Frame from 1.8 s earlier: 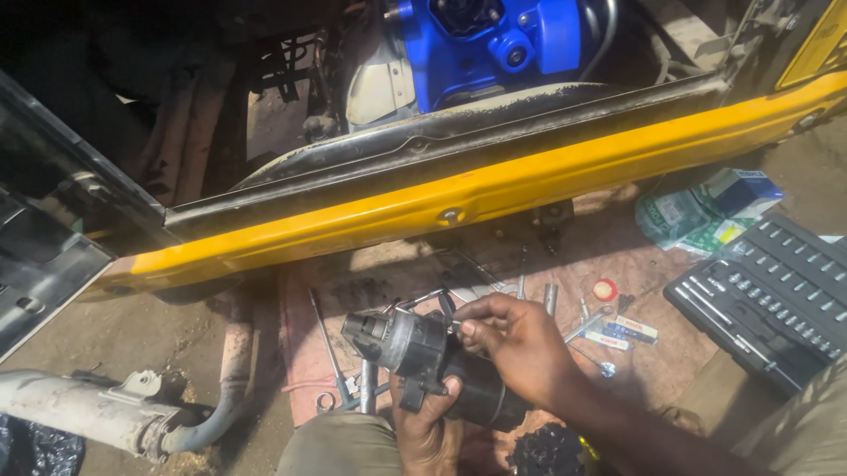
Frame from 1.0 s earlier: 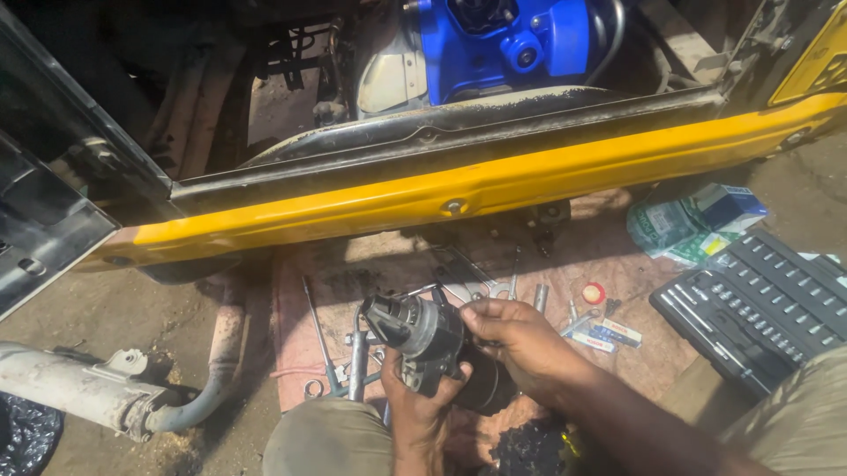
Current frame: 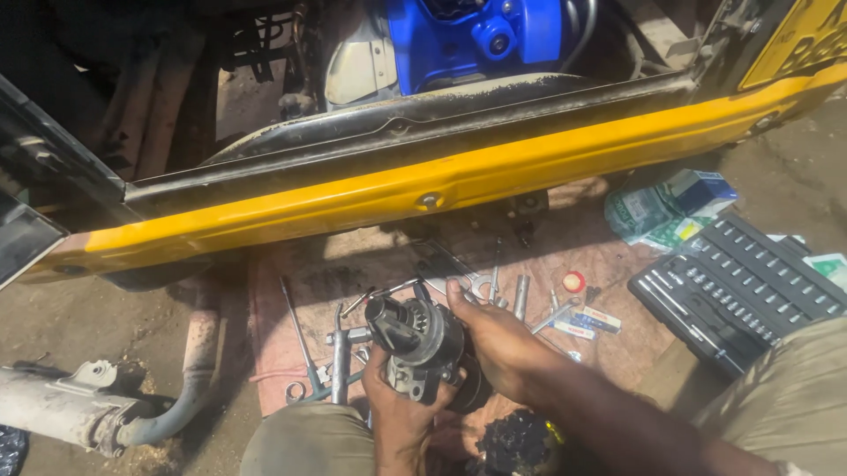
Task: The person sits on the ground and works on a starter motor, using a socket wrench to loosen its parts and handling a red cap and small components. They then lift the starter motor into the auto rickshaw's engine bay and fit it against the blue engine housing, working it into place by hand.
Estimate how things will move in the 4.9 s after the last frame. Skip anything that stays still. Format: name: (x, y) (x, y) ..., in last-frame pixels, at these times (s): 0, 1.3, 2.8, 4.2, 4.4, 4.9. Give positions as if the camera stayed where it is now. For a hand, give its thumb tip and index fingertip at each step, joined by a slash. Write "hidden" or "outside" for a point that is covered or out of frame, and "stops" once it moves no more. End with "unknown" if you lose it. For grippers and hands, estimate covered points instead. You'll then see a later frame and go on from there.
black and silver starter motor: (426, 346) (421, 342) (315, 393) (481, 321) (485, 320) (487, 324)
red-and-black-handled ratchet wrench with long socket extension: (421, 291) (421, 291) (425, 310) (669, 213) (561, 218) (557, 225)
left hand: (460, 377)/(423, 328) (449, 367)/(416, 320) (272, 409)/(282, 357) (505, 370)/(450, 298) (500, 376)/(451, 300) (499, 382)/(451, 301)
right hand: (456, 294)/(433, 316) (449, 296)/(419, 312) (414, 331)/(427, 307) (712, 216)/(665, 159) (579, 235)/(553, 180) (566, 251)/(533, 196)

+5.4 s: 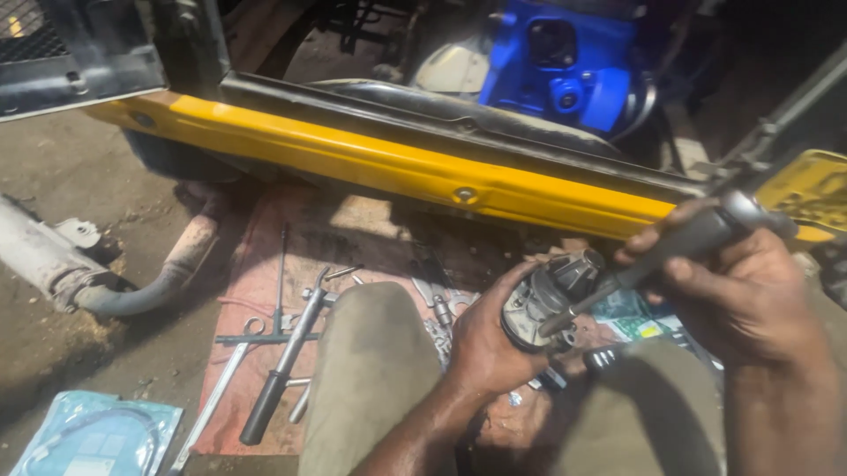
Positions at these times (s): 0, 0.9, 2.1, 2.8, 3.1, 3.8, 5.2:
black and silver starter motor: (548, 304) (652, 309) (620, 353) stops
red-and-black-handled ratchet wrench with long socket extension: (682, 243) (696, 280) (731, 319) (710, 306) (723, 300) (745, 278) (682, 240)
left hand: (563, 350)/(532, 263) (645, 348)/(640, 248) (687, 358)/(697, 303) (700, 354)/(712, 293) (707, 344)/(705, 305) (756, 307)/(752, 270) (751, 309)/(730, 267)
right hand: (669, 266)/(671, 224) (643, 310)/(649, 264) (749, 332)/(705, 291) (733, 300)/(714, 269) (732, 293)/(704, 259) (715, 281)/(693, 232) (702, 249)/(675, 219)

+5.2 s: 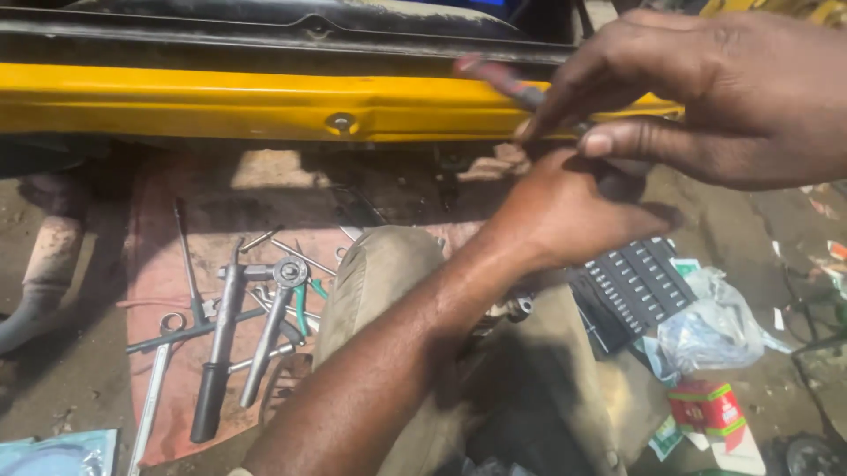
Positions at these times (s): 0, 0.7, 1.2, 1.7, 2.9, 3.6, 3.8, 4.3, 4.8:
black and silver starter motor: (510, 308) (510, 308) (510, 308) (510, 308) (537, 311) (522, 309) (521, 309) (532, 309) (532, 309)
red-and-black-handled ratchet wrench with long socket extension: (596, 148) (643, 182) (633, 193) (617, 185) (610, 218) (605, 217) (598, 222) (575, 209) (578, 208)
left hand: (682, 218)/(658, 171) (679, 248)/(664, 206) (652, 251)/(640, 233) (638, 246)/(626, 209) (552, 302)/(550, 255) (549, 274)/(543, 243) (547, 279)/(543, 248) (563, 217)/(575, 192) (559, 224)/(575, 198)
right hand: (611, 156)/(577, 122) (680, 172)/(627, 126) (663, 206)/(646, 158) (636, 167)/(603, 123) (663, 241)/(610, 166) (665, 223)/(625, 213) (643, 230)/(606, 215) (598, 230)/(577, 211) (600, 226)/(584, 194)

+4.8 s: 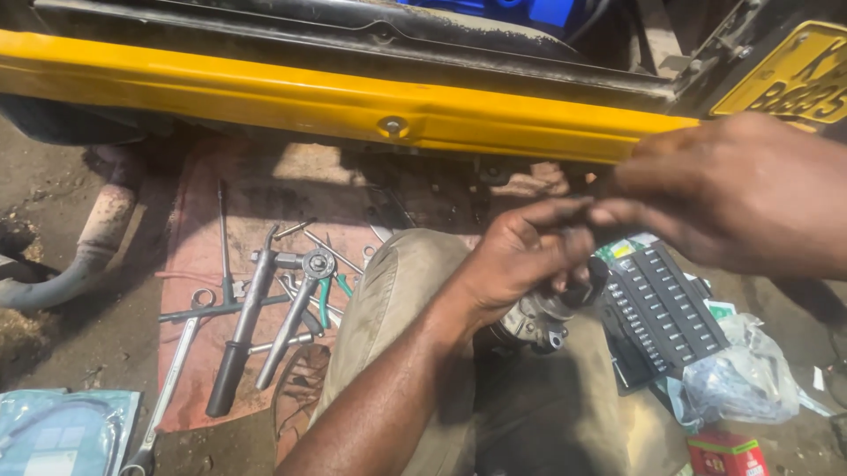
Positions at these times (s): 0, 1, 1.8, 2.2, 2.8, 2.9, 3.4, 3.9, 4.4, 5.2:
red-and-black-handled ratchet wrench with long socket extension: (602, 222) (595, 223) (603, 237) (610, 229) (624, 223) (623, 230) (609, 239) (629, 225) (617, 225) (614, 231)
left hand: (582, 236)/(599, 212) (580, 235)/(594, 228) (588, 251)/(597, 208) (600, 255)/(605, 214) (600, 236)/(616, 207) (602, 266)/(604, 219) (590, 252)/(606, 238) (590, 238)/(603, 257) (615, 256)/(613, 264) (625, 263)/(621, 267)
right hand: (623, 240)/(609, 208) (606, 222)/(602, 208) (623, 234)/(604, 205) (620, 217)/(630, 202) (620, 221)/(615, 207) (648, 233)/(616, 215) (676, 236)/(628, 218) (664, 215)/(666, 198) (674, 208)/(638, 177) (651, 207)/(624, 177)

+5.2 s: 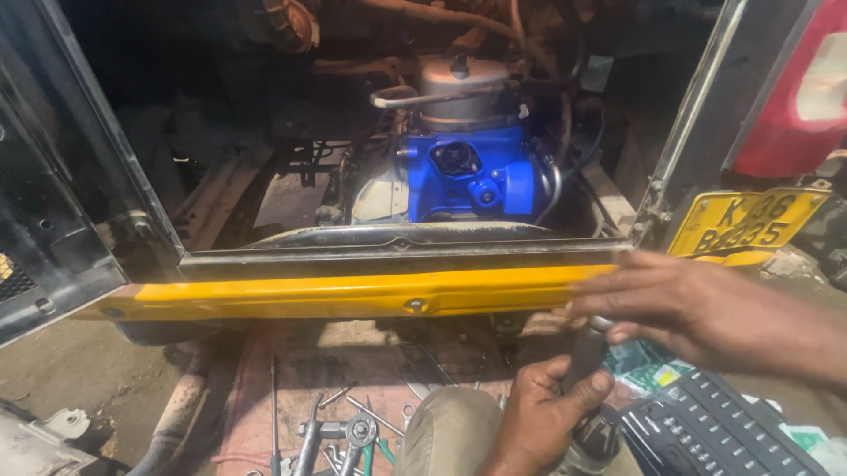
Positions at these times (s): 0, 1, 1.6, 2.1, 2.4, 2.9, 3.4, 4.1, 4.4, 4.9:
black and silver starter motor: (589, 447) (589, 447) (572, 468) (492, 434) (484, 436) (494, 439) (510, 443) (518, 444) (520, 446) (516, 441)
red-and-black-handled ratchet wrench with long socket extension: (588, 354) (569, 350) (574, 383) (725, 324) (688, 432) (636, 435) (639, 448) stops
left hand: (603, 381)/(606, 383) (605, 377)/(602, 365) outside/(553, 408) (534, 457)/(502, 406) (416, 395)/(465, 378) (441, 395)/(484, 383) (471, 405)/(499, 390) (485, 410)/(507, 389) stops
right hand: (606, 333)/(582, 310) (589, 342)/(564, 318) (574, 412)/(548, 367) (757, 337)/(752, 330) (695, 465)/(700, 416) (646, 459)/(652, 421) (665, 457)/(658, 445) (682, 461)/(660, 448) (684, 466)/(664, 454) (669, 458)/(650, 434)

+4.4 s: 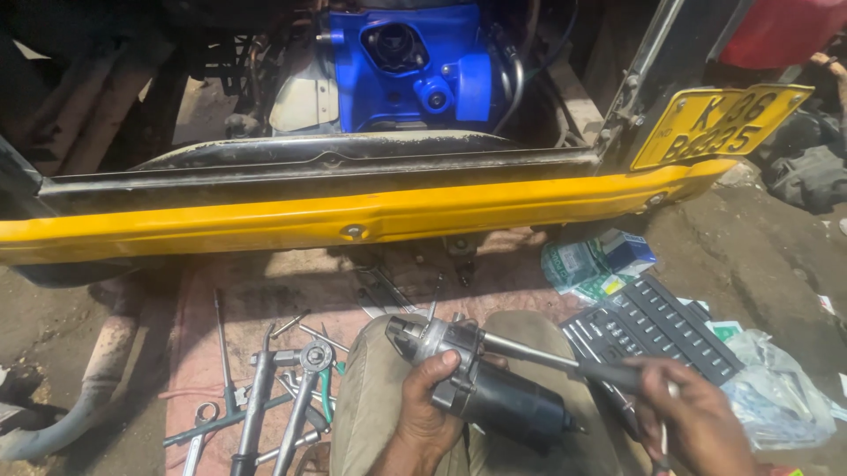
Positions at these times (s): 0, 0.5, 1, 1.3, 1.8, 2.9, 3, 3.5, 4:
red-and-black-handled ratchet wrench with long socket extension: (611, 376) (607, 374) (599, 410) (626, 407) (610, 420) (613, 432) (614, 434) (614, 419) (642, 428)
left hand: (448, 356)/(474, 329) (448, 350)/(470, 327) (450, 350)/(476, 330) (455, 365)/(483, 335) (450, 360)/(482, 334) (457, 345)/(485, 335) (457, 347)/(484, 336) (456, 349)/(482, 339) (465, 327)/(476, 334)
right hand: (645, 389)/(626, 377) (632, 383)/(614, 359) (642, 429)/(604, 376) (656, 446)/(640, 411) (645, 425)/(616, 382) (640, 457)/(626, 425) (641, 461)/(631, 429) (632, 447)/(622, 407) (673, 475)/(657, 404)

